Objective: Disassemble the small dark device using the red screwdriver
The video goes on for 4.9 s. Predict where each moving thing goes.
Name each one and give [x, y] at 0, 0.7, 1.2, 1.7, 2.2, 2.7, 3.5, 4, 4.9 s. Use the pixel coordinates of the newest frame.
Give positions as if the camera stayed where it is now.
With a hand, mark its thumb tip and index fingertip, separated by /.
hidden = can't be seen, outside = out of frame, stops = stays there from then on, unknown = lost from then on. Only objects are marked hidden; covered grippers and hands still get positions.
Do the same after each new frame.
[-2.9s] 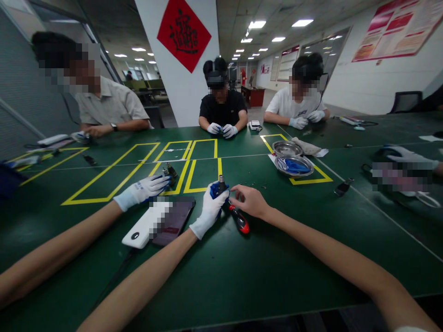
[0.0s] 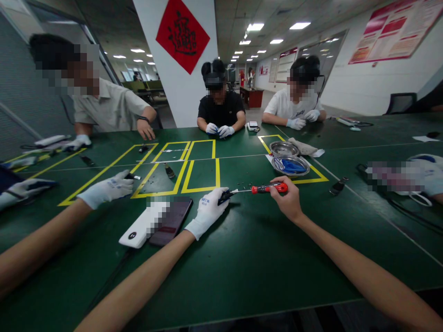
small dark device with metal tip: [225, 196] [225, 194] [225, 196] [224, 196] [225, 197] [225, 196] [226, 198] [226, 197] [214, 188]
left hand: [228, 201]/[229, 189] [227, 200]/[228, 186] [227, 201]/[229, 191] [227, 201]/[229, 191] [227, 202]/[229, 191] [227, 201]/[229, 191] [228, 202]/[230, 192] [227, 202]/[230, 192] [221, 191]/[217, 182]

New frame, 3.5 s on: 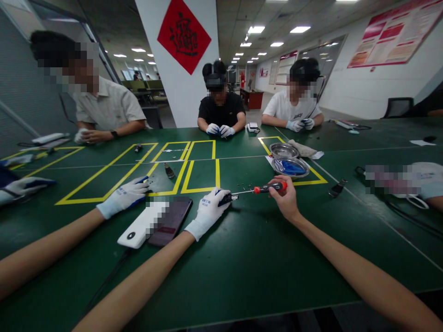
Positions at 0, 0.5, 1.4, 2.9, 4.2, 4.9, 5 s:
red and black screwdriver: [267, 188] [266, 186] [266, 188] [264, 190] [249, 214] stops
small dark device with metal tip: [226, 198] [226, 197] [214, 189] [170, 174] [172, 177] stops
small dark device with metal tip: [336, 189] [336, 189] [336, 189] [336, 189] [336, 184] [268, 195] [269, 196]
left hand: [228, 203]/[230, 193] [228, 202]/[230, 193] [222, 192]/[217, 183] [178, 179]/[168, 176] [249, 222]/[254, 209] [252, 219]/[252, 210] [250, 216]/[251, 207]
right hand: [271, 188]/[276, 178] [270, 189]/[276, 177] [271, 188]/[276, 182] [268, 189]/[272, 183] [336, 173]/[332, 179] [262, 203]/[262, 191] [263, 204]/[264, 195]

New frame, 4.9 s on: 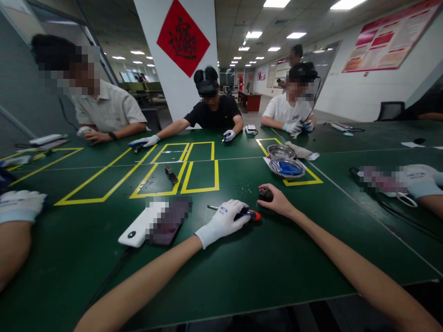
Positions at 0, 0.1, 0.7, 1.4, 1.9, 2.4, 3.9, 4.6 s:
small dark device with metal tip: [266, 195] [267, 195] [246, 198] [230, 195] [230, 193] [233, 189] [235, 188] [237, 189]
left hand: [250, 217]/[250, 209] [248, 214]/[249, 206] [243, 208]/[238, 190] [235, 200]/[234, 190] [234, 198]/[234, 189] [238, 194]/[238, 190] [239, 194]/[238, 183] [239, 195]/[240, 182]
right hand: [260, 202]/[260, 190] [261, 203]/[262, 194] [259, 201]/[255, 197] [259, 188]/[260, 188] [258, 189]/[258, 189] [253, 189]/[252, 189] [244, 193]/[239, 192] [246, 193]/[242, 192]

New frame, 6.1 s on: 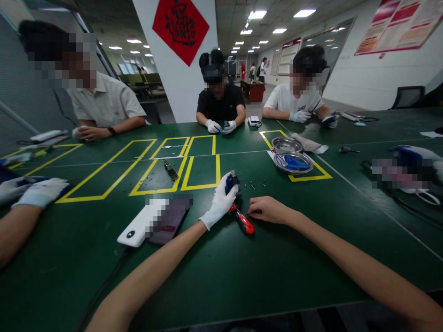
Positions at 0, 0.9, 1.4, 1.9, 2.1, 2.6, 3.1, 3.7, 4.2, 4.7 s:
left hand: [237, 186]/[232, 172] [239, 187]/[237, 176] stops
right hand: [252, 216]/[249, 217] [244, 184]/[243, 181] [245, 184]/[243, 182] [244, 186]/[240, 182] [245, 185]/[241, 183] [246, 185]/[244, 184] [247, 186]/[243, 185] [246, 188]/[243, 186] [246, 190]/[240, 187] [254, 167]/[253, 165]

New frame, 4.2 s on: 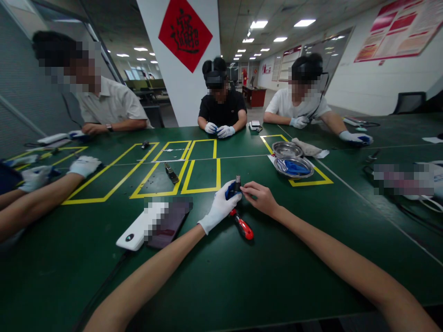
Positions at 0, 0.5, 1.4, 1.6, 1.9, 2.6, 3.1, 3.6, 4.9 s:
small dark device with metal tip: [237, 187] [235, 187] [232, 186] [234, 187] [232, 187] [234, 187] [236, 186] [233, 185] [224, 182]
right hand: [245, 195]/[239, 191] [254, 171]/[253, 170] [247, 175]/[247, 176] [247, 177]/[246, 178] [240, 179]/[239, 179] [241, 184]/[241, 186] [242, 187]/[241, 188] [242, 193]/[236, 189] [246, 183]/[247, 181]

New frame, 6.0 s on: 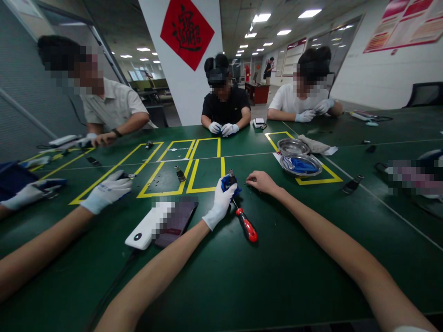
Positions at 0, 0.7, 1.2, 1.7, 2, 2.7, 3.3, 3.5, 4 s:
right hand: [247, 182]/[248, 182] [246, 184]/[245, 184] [246, 180]/[246, 181] [238, 177]/[237, 179] [240, 180]/[237, 181] [242, 179]/[240, 178] [240, 180]/[239, 180] [241, 181]/[239, 181] [242, 183]/[238, 184]

